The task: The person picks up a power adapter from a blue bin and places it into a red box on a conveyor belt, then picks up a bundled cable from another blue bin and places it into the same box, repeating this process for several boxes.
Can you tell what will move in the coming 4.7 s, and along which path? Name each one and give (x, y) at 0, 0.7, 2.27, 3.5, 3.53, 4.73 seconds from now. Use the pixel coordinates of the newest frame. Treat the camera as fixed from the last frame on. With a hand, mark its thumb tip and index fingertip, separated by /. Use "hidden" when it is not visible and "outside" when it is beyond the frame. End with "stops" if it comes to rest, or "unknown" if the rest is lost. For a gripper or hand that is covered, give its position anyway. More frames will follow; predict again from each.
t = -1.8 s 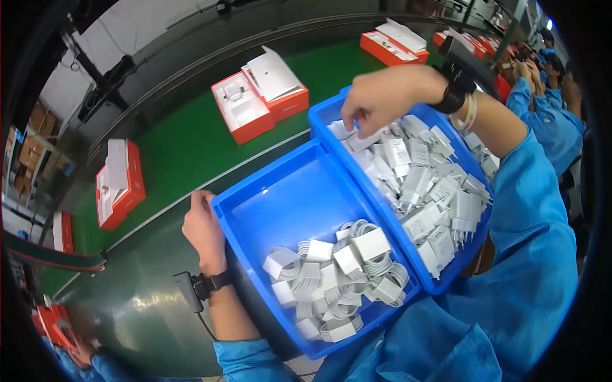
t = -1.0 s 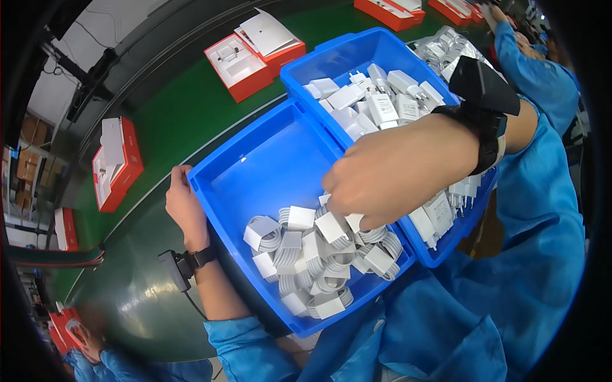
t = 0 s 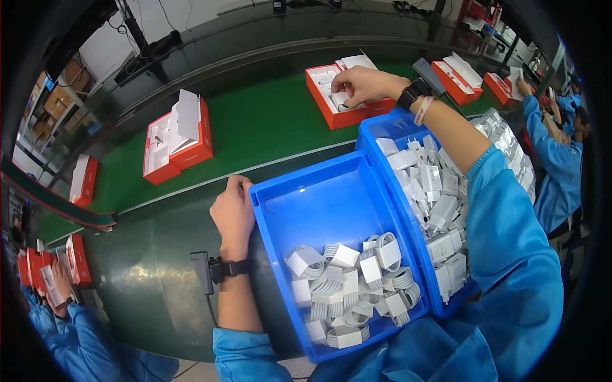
bundled white cable: (341, 99) (364, 99) (364, 99) hidden hidden hidden
white power adapter: (404, 159) (404, 159) (509, 42) (243, 94) (244, 93) (313, 78)
bundled white cable: (342, 255) (342, 255) (342, 255) (342, 255) (342, 255) (322, 232)
left hand: (246, 181)/(246, 186) (249, 178)/(248, 183) (243, 190)/(242, 194) (219, 191)/(220, 196) (221, 191)/(221, 196) (250, 175)/(250, 179)
right hand: (349, 107)/(339, 93) (395, 123)/(387, 120) (538, 78)/(508, 29) (209, 110)/(206, 100) (210, 110)/(208, 101) (337, 226)/(332, 207)

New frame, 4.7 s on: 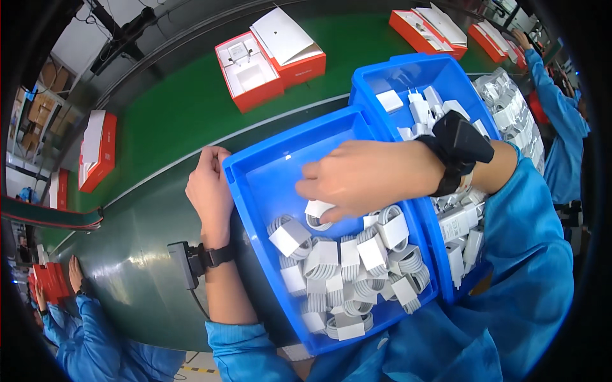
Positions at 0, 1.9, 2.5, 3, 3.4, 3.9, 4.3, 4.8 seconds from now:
bundled white cable: (318, 213) (304, 62) (470, 53) stops
white power adapter: (389, 100) (389, 100) (407, 106) (399, 102) (396, 102) (393, 103) (391, 107) (395, 107)
left hand: (223, 152)/(224, 156) (217, 162)/(219, 166) (234, 161)/(235, 164) (282, 145)/(274, 154) (288, 145)/(280, 155) (284, 144)/(275, 155) (279, 146)/(270, 155) (274, 147)/(269, 153)
right hand: (335, 215)/(327, 191) (320, 68)/(319, 64) (426, 108)/(418, 105) (436, 92)/(430, 89) (433, 107)/(425, 103) (434, 103)/(430, 98) (427, 112)/(422, 97) (461, 105)/(451, 73)

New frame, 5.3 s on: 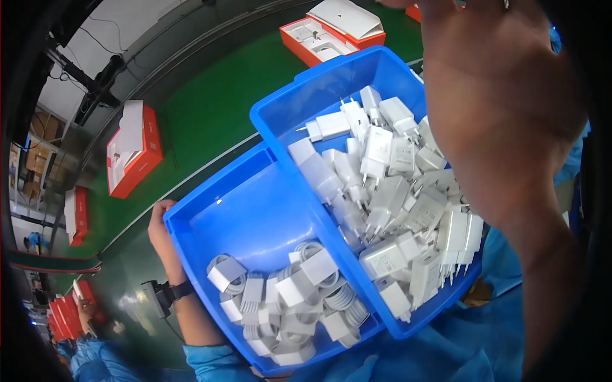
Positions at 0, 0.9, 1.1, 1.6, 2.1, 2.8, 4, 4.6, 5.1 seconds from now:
left hand: (172, 210)/(174, 212) (170, 210)/(171, 209) (169, 219)/(169, 218) (167, 209)/(171, 212) (176, 213)/(179, 216) (174, 209)/(178, 214) (169, 217)/(171, 217) (167, 218)/(168, 216) (174, 227)/(174, 222)
right hand: (467, 148)/(485, 21) (320, 293)/(273, 270) (330, 327)/(278, 325) (390, 376)/outside (405, 378)/outside (403, 381)/outside (374, 287)/(357, 269) unknown

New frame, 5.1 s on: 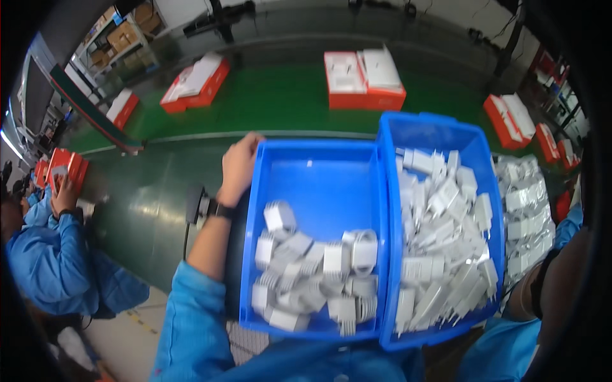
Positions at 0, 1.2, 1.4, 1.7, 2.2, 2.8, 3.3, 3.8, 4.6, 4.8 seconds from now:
white power adapter: (422, 268) (422, 268) (422, 268) (437, 188) (428, 58) (404, 69) (425, 80) stops
bundled white cable: (279, 217) (279, 217) (279, 217) (279, 217) (279, 217) (279, 217) (279, 217) (271, 216) (438, 105) (441, 106)
left hand: (266, 145)/(264, 143) (282, 143)/(279, 142) (270, 134)/(269, 134) (257, 137)/(255, 138) (249, 140)/(250, 143) (242, 138)/(244, 143) (242, 141)/(242, 145) (247, 141)/(247, 144) (258, 132)/(256, 135) (260, 133)/(259, 135)
right hand: (555, 207)/(560, 201) (574, 174)/(578, 163) unknown

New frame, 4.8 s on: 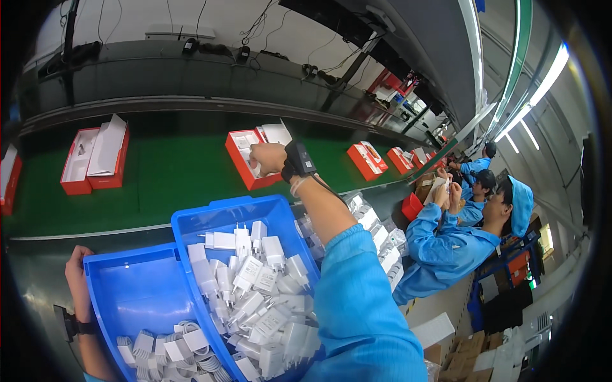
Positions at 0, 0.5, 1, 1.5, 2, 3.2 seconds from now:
bundled white cable: (254, 167) (260, 167) (287, 166) (287, 166) (287, 166) hidden
white power adapter: (248, 273) (248, 273) (248, 273) (244, 275) (238, 269) (115, 143)
left hand: (89, 259)/(88, 260) (84, 263)/(84, 265) (89, 262)/(89, 261) (88, 264)/(87, 264) (83, 271)/(83, 272) (75, 269)/(78, 271)
right hand: (265, 174)/(256, 165) (267, 176)/(262, 168) (248, 278)/(242, 259) (250, 285)/(245, 259) (248, 279)/(234, 253) (132, 140)/(126, 116)

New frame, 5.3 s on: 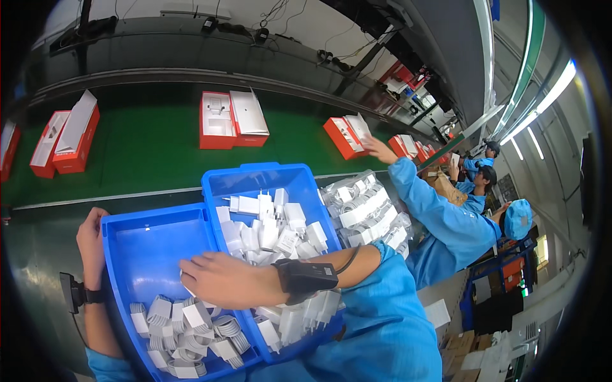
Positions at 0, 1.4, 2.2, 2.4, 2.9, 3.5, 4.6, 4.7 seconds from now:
bundled white cable: (189, 281) (246, 125) (276, 131) (276, 131) (276, 131) (276, 131) hidden hidden
white power adapter: (295, 216) (295, 216) (295, 216) (288, 210) (276, 219) (265, 235) (121, 48) (104, 71)
left hand: (106, 219)/(104, 220) (98, 220)/(101, 224) (103, 221)/(105, 222) (101, 222)/(103, 222) (101, 227)/(101, 229) (102, 226)/(103, 227) (97, 236)/(98, 235) (95, 237)/(96, 236)
right hand: (210, 290)/(198, 279) (249, 131)/(243, 119) (289, 208)/(282, 190) (285, 227)/(292, 204) (280, 229)/(262, 206) (277, 241)/(265, 214) (134, 52)/(133, 17) (113, 74)/(116, 42)

